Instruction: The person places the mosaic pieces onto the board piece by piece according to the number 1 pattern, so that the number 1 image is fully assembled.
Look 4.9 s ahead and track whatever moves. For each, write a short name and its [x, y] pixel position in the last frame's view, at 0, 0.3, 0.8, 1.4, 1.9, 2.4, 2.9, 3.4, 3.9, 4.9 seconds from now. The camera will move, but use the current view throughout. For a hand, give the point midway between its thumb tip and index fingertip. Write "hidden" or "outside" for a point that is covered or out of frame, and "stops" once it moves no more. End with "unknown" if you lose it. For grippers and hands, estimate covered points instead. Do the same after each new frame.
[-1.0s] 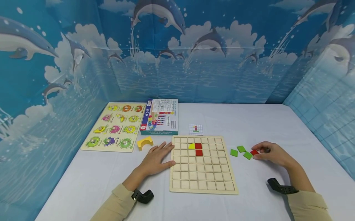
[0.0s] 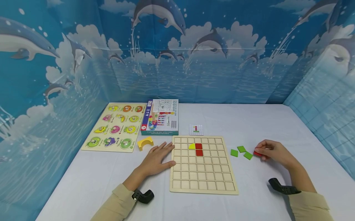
red square tile: [257, 154] [254, 153] [249, 152] [241, 150] [233, 151] [224, 152] [218, 152] [209, 155] [203, 159] [200, 160]
right hand: [260, 149] [256, 148] [251, 146] [245, 146] [236, 147] [227, 149] [221, 149] [212, 152] [206, 157] [203, 159]

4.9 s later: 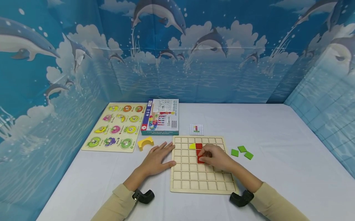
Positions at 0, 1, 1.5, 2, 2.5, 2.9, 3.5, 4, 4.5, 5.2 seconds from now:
right hand: [204, 158] [204, 159] [206, 158] [212, 156] [220, 153] [230, 145] [243, 140] [247, 142] [246, 147] [248, 144]

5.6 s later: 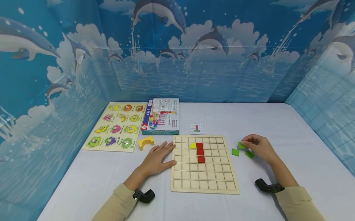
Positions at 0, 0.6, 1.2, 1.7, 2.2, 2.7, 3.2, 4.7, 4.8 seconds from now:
green square tile: [242, 145] [233, 147] [220, 151] [210, 155] [205, 159] [197, 164] [194, 166] stops
right hand: [247, 141] [237, 143] [225, 148] [217, 153] [210, 157] [202, 162] [199, 165] stops

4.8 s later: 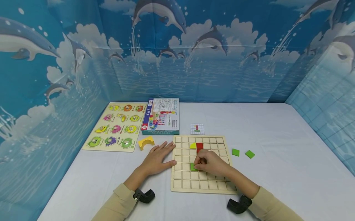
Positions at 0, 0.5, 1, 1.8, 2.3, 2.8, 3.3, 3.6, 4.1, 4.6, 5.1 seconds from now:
right hand: [200, 167] [204, 165] [214, 159] [234, 153] [246, 150] [257, 148] [257, 152] [255, 153] [255, 155] [255, 154] [247, 153]

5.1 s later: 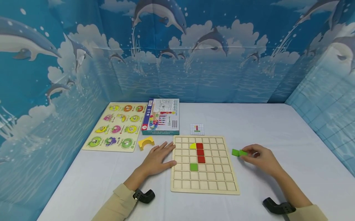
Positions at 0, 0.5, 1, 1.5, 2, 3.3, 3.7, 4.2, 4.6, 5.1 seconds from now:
green square tile: [243, 153] [230, 155] [221, 159] [212, 163] [207, 165] [202, 167] stops
right hand: [247, 153] [235, 156] [225, 160] [217, 165] [211, 167] [205, 169] [206, 168] [205, 168] [206, 168] [209, 167]

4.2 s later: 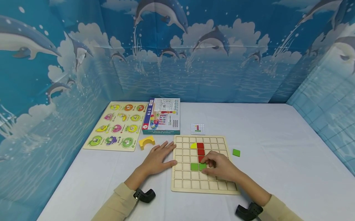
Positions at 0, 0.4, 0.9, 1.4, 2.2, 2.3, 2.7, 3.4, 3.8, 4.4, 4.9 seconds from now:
right hand: [206, 168] [207, 168] [210, 167] [217, 164] [232, 154] [233, 153] [239, 150] [242, 151] stops

